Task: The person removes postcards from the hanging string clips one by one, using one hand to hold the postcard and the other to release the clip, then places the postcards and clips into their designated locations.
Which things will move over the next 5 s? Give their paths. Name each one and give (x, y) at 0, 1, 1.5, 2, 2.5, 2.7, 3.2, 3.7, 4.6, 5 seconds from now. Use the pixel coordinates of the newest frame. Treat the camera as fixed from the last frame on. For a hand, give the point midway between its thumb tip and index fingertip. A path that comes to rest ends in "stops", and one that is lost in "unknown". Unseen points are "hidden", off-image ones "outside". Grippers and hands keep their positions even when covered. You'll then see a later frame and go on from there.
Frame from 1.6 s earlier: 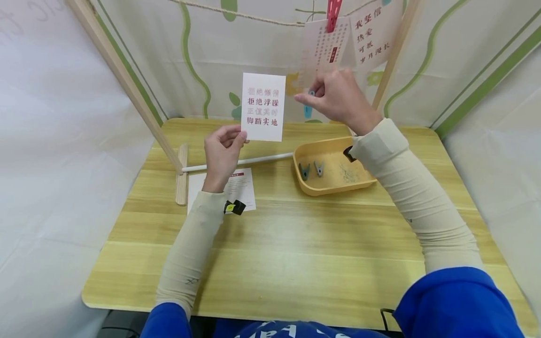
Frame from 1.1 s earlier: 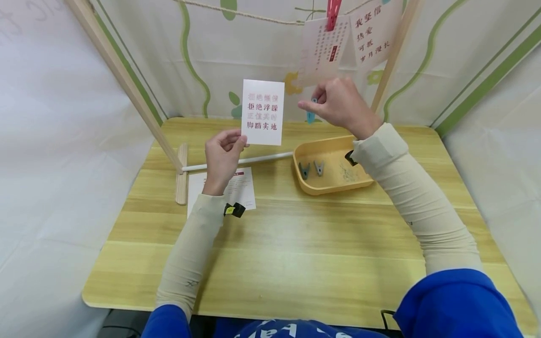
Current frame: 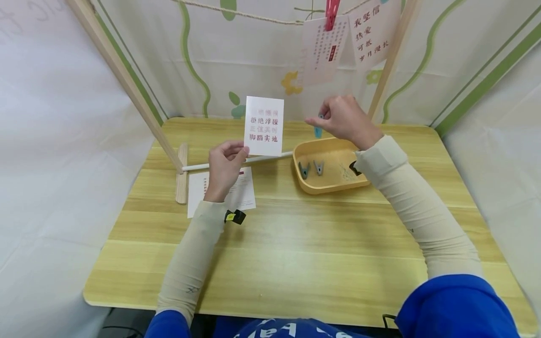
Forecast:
white postcard with four rows of pink and red characters: (264, 126) (270, 142) (271, 147) (270, 155) (270, 162) (270, 165) (271, 171) (271, 175) (271, 180) (272, 181)
light blue clothespin: (319, 126) (328, 138) (328, 141) (327, 146) (328, 150) (329, 150) (329, 152) (330, 154) stops
left hand: (246, 145) (255, 159) (255, 163) (256, 171) (257, 179) (258, 183) (260, 188) (260, 191) (261, 195) (261, 196)
right hand: (315, 121) (325, 134) (327, 139) (327, 143) (328, 146) (329, 146) (328, 149) stops

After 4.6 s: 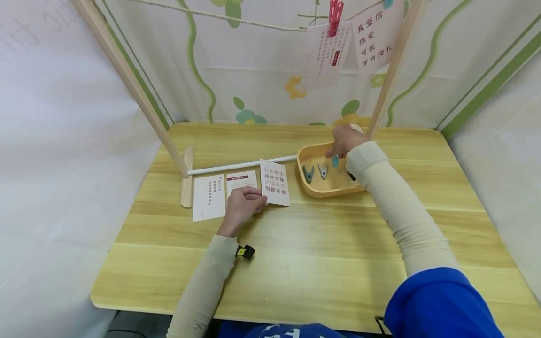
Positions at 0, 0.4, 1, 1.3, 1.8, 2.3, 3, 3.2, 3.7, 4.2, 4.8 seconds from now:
left hand: (265, 198) (266, 199) (268, 205) (268, 207) (266, 208) (263, 209) (263, 207) (263, 206) (264, 196) (262, 186) (264, 177)

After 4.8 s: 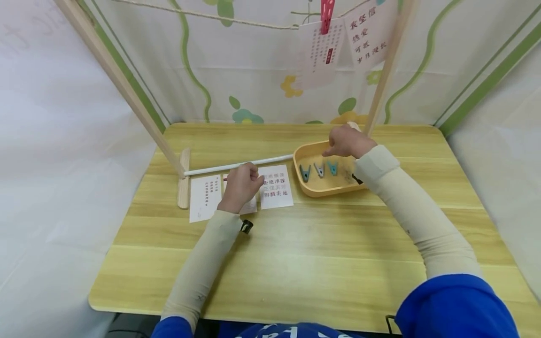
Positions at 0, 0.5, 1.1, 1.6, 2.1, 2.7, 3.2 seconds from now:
left hand: (260, 177) (262, 166) (263, 158) (263, 151) (264, 139) (269, 128) unknown
right hand: (332, 152) (329, 146) (333, 141) (330, 126) (333, 114) (333, 96) unknown

